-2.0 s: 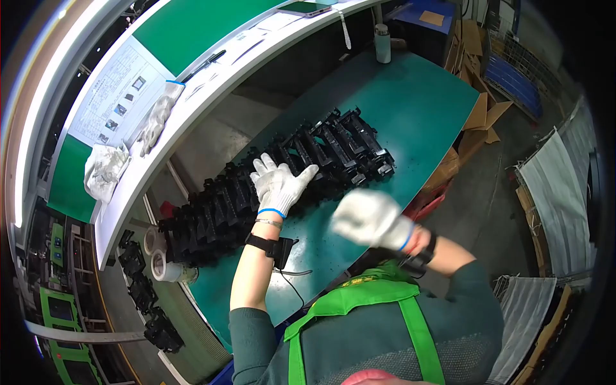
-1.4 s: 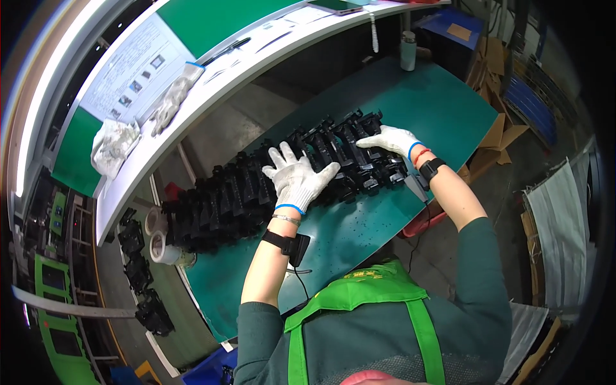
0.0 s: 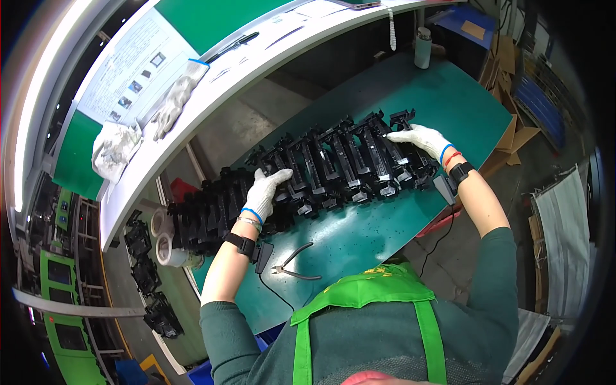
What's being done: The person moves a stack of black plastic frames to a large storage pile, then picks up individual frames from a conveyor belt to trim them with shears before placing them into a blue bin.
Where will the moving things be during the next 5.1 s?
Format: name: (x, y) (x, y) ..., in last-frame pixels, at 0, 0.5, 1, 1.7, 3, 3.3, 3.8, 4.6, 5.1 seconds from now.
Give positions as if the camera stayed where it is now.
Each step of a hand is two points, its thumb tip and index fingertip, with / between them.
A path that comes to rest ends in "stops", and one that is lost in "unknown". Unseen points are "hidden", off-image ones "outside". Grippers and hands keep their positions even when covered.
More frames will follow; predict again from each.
stack of black plastic frames: (342, 164) (353, 160) (355, 157) (354, 155) (354, 169) (360, 169) (397, 239) outside hidden
left hand: (287, 170)/(271, 170) (304, 165)/(302, 169) (304, 155)/(309, 158) (306, 149)/(309, 159) (306, 171)/(311, 173) (301, 181)/(304, 183) (384, 216)/(383, 197) (495, 366)/(503, 358) unknown
right hand: (390, 137)/(406, 128) (395, 136)/(403, 134) (392, 135)/(399, 138) (395, 131)/(395, 139) (388, 148)/(387, 152) (395, 157)/(392, 155) (444, 252)/(446, 239) outside unknown

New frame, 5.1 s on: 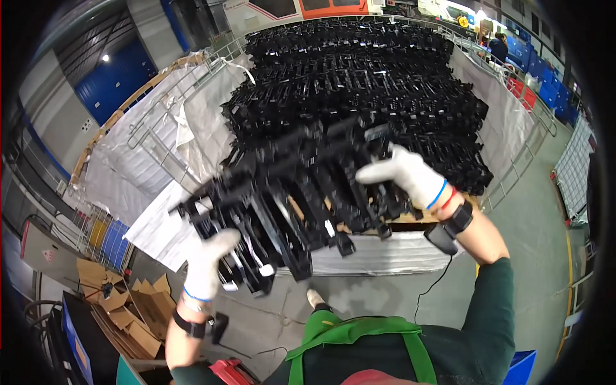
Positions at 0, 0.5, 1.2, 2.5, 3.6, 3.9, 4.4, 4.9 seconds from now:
stack of black plastic frames: (294, 200) (260, 40) (277, 60) (280, 57) (276, 43) (276, 43) (276, 43) hidden
left hand: (226, 242)/(227, 225) (218, 39)/(224, 39) (235, 59)/(239, 61) (242, 49)/(226, 58) (245, 57)/(242, 51) (246, 112)/(244, 100) (261, 181)/(258, 167) (236, 135)/(236, 132)
right hand: (363, 174)/(360, 163) (308, 18)/(316, 27) (295, 39)/(300, 50) (298, 42)/(311, 46) (316, 42)/(324, 44) (290, 96)/(291, 85) (294, 177)/(300, 170) (341, 186)/(341, 173)

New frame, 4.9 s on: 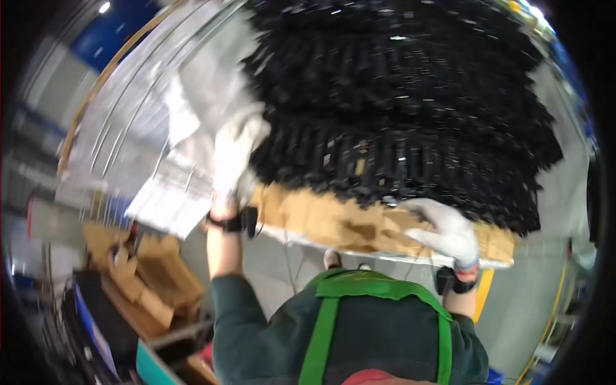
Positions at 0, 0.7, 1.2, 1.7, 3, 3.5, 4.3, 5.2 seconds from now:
left hand: (259, 121)/(257, 111) (213, 79)/(238, 77) (195, 76)/(240, 48) (199, 123)/(213, 101) (233, 175)/(235, 169) (234, 218)/(233, 212) (330, 349)/(314, 342) outside
right hand: (410, 232)/(410, 205) (337, 229)/(326, 201) (261, 204)/(256, 193) (277, 222)/(272, 215) (286, 222)/(285, 215) (308, 282)/(307, 274) (320, 329)/(313, 321) (344, 353)/(341, 346)

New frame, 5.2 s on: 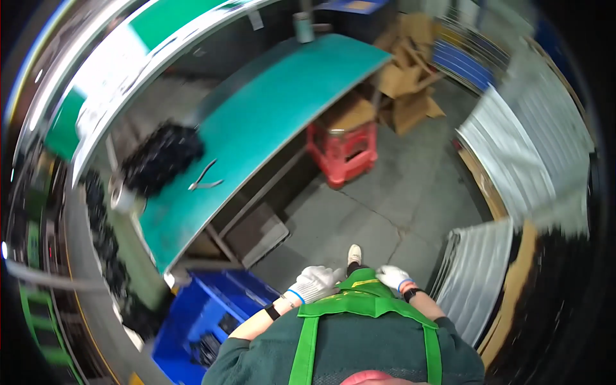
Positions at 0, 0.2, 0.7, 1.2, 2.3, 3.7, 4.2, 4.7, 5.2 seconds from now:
metal cutting shears: (203, 179) (203, 179) (203, 179) (203, 179) (210, 186) (215, 159) (198, 196) (182, 176) (166, 187)
black plastic frame: hidden hidden (115, 289) (115, 289) (113, 284) (177, 209) (180, 212) (158, 213) (154, 205)
black plastic frame: hidden hidden (113, 285) (113, 285) (101, 299) (224, 127) stops
left hand: (337, 286)/(334, 275) (314, 280)/(306, 272) (239, 275)/(227, 273) (138, 307)/(140, 308) (120, 309)/(124, 303) (172, 225)/(168, 225) (177, 225)/(172, 225) (159, 220)/(166, 215) (168, 214)/(161, 208)
right hand: (376, 275)/(377, 271) (373, 265)/(376, 262) (265, 190)/(261, 184) (215, 190)/(201, 175) (225, 182)/(212, 177) (229, 161)/(221, 151) (210, 191)/(202, 185) (191, 185)/(191, 173) (175, 190)/(173, 178)

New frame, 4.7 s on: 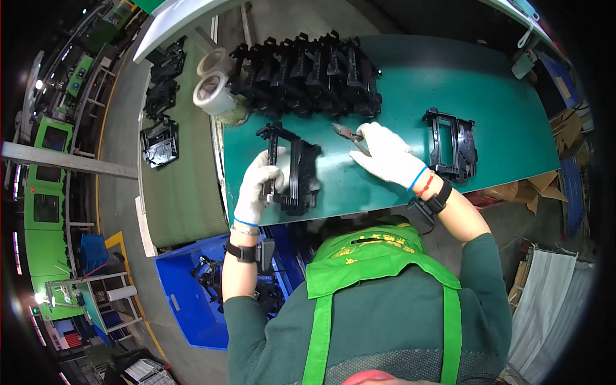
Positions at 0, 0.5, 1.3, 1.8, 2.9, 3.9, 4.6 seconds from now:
stack of black plastic frames: (306, 77) (306, 77) (306, 77) (306, 77) (327, 76) (329, 75) (341, 78)
metal cutting shears: (350, 137) (315, 131) (351, 171) (439, 168) (413, 115) (353, 166) (353, 166)
black plastic frame: (289, 170) (287, 152) (304, 170) (352, 153) hidden hidden hidden
left hand: (278, 168)/(287, 159) (294, 166)/(284, 145) (335, 189)/(324, 154) (347, 188)/(340, 144) (263, 68)/(245, 60) (271, 58)/(271, 61) (292, 60)/(293, 61)
right hand: (354, 156)/(360, 137) (325, 143)/(331, 123) (337, 168)/(343, 176) (447, 178)/(447, 159) (402, 127)/(407, 103) (386, 62)/(406, 70) (389, 61)/(400, 69)

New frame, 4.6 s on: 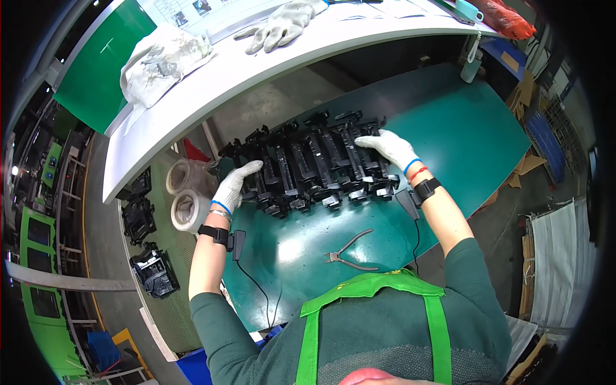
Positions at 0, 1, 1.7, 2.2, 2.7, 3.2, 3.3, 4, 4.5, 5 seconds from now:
stack of black plastic frames: (310, 166) (312, 181) (313, 182) (309, 182) (307, 182) (364, 174) (374, 182) (467, 319) (476, 378) outside
left hand: (258, 164)/(259, 160) (257, 190)/(263, 187) (268, 194)/(271, 193) (264, 193)/(270, 194) (259, 192)/(265, 190) (304, 185)/(303, 177) (317, 185)/(310, 175) (454, 300)/(454, 280) (493, 356)/(494, 352) (491, 377)/(486, 378)
right hand: (355, 142)/(365, 141) (351, 150)/(358, 152) (349, 151)/(349, 153) (348, 150)/(347, 152) (346, 150)/(344, 153) (432, 168)/(422, 155) (443, 190)/(433, 176) (483, 350)/(482, 339) outside outside

